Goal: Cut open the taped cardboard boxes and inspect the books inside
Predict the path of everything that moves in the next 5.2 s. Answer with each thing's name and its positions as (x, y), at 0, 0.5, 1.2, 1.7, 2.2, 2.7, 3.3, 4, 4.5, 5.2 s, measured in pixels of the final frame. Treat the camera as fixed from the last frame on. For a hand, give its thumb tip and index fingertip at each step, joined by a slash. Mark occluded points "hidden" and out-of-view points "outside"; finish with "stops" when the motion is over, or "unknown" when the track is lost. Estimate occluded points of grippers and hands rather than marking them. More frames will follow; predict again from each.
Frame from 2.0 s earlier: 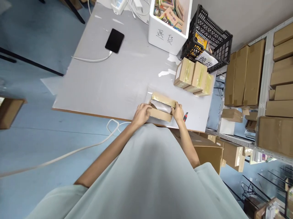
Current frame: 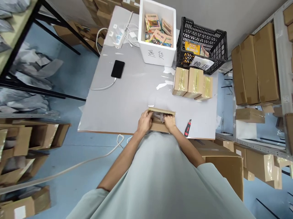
first taped cardboard box: (161, 120) (159, 118) (170, 123) stops
white foam wrapping sleeve: (159, 117) (161, 115) (167, 114) (167, 121) (154, 127) (155, 130) (157, 122) (160, 132) (175, 124) (162, 126)
small yellow and pink book: hidden hidden (166, 114) (159, 119) (143, 123) (147, 126) (155, 124) (158, 133) (158, 126) (151, 128)
left hand: (149, 118)/(154, 112) (148, 116)/(150, 110) (157, 116)/(159, 112) (155, 120)/(158, 111) (142, 124)/(147, 121) (142, 126)/(147, 122) (156, 122)/(156, 120) (157, 123)/(161, 124) (157, 124)/(157, 121) (151, 124)/(152, 119)
right hand: (166, 118)/(164, 117) (165, 118)/(165, 114) (172, 122)/(174, 118) (163, 126)/(165, 122) (161, 133)/(165, 128) (170, 133)/(172, 126) (151, 132)/(152, 124) (163, 130)/(160, 127) (191, 121)/(191, 116) (177, 120)/(178, 118)

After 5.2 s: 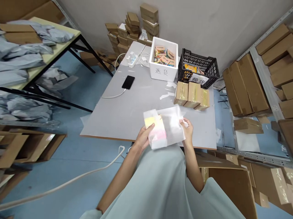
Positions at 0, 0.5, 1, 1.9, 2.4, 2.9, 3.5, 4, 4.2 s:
white foam wrapping sleeve: (166, 127) (162, 129) (157, 130) (168, 129) (181, 113) (163, 123) (166, 124) (169, 124) (169, 124)
small yellow and pink book: (156, 129) (160, 132) (159, 132) (157, 132) (140, 128) (148, 127) (162, 119) (171, 117) (171, 118)
right hand: (179, 120)/(180, 120) (171, 124)/(167, 123) (154, 134)/(159, 125) (166, 127)/(162, 125) (176, 121)/(177, 122) (158, 124)/(163, 124) (166, 119)/(165, 116) (169, 116)/(159, 116) (168, 116)/(162, 115)

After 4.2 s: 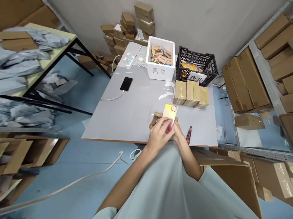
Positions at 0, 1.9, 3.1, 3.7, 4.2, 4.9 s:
small yellow and pink book: (169, 117) (172, 115) (167, 117) (167, 108) (170, 119) (157, 52)
left hand: (172, 127)/(174, 121) (173, 122)/(176, 118) (159, 114)/(161, 112) (164, 116)/(166, 113) (163, 124)/(165, 118) (150, 68)/(146, 62)
right hand: (166, 116)/(160, 115) (165, 114)/(163, 115) (174, 118)/(173, 117) (173, 116)/(169, 116) (166, 120)/(165, 118) (162, 69)/(164, 70)

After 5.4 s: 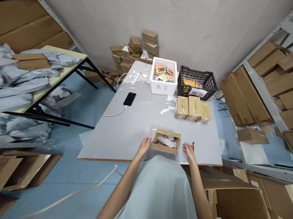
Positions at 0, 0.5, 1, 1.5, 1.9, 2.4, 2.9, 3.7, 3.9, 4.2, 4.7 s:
first taped cardboard box: (166, 142) (147, 147) outside outside outside hidden hidden hidden hidden hidden hidden
white foam wrapping sleeve: (167, 141) (147, 145) (27, 210) outside outside hidden hidden hidden hidden hidden hidden
left hand: (152, 134)/(153, 138) (130, 148)/(132, 146) outside outside unknown
right hand: (184, 140)/(182, 142) (158, 148)/(160, 152) (33, 214)/(66, 193) outside outside unknown

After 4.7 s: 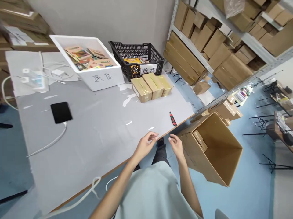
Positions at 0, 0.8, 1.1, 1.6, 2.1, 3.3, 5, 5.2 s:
second taped cardboard box: (165, 85) (163, 83) (172, 93) (136, 126) (134, 131) (135, 128) (133, 127) (132, 126)
left hand: (158, 137)/(156, 138) (161, 97)/(160, 102) (157, 103)/(157, 106) (124, 136)/(118, 131) (125, 147)/(119, 139) (135, 140)/(128, 141) (132, 141)/(126, 138) (127, 138)/(124, 136)
right hand: (168, 137)/(169, 135) (162, 92)/(166, 87) (174, 101)/(178, 95) (150, 133)/(145, 122) (151, 134)/(152, 122) (148, 126)/(150, 125) (145, 131)/(145, 124) (144, 125)/(144, 124)

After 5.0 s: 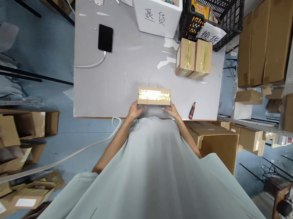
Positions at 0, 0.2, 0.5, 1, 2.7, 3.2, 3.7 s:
second taped cardboard box: (154, 96) (153, 95) (155, 98) (154, 94) (167, 99) (153, 98) (156, 101)
left hand: (146, 107)/(143, 100) (144, 103)/(142, 99) (143, 103)/(143, 100) (146, 106)/(144, 99) (174, 111)/(177, 105) (138, 98)/(140, 94) (150, 101)/(151, 101)
right hand: (161, 107)/(165, 99) (164, 102)/(165, 99) (167, 100)/(166, 99) (163, 106)/(166, 101) (180, 102)/(177, 104) (167, 100)/(167, 100) (139, 114)/(139, 106)

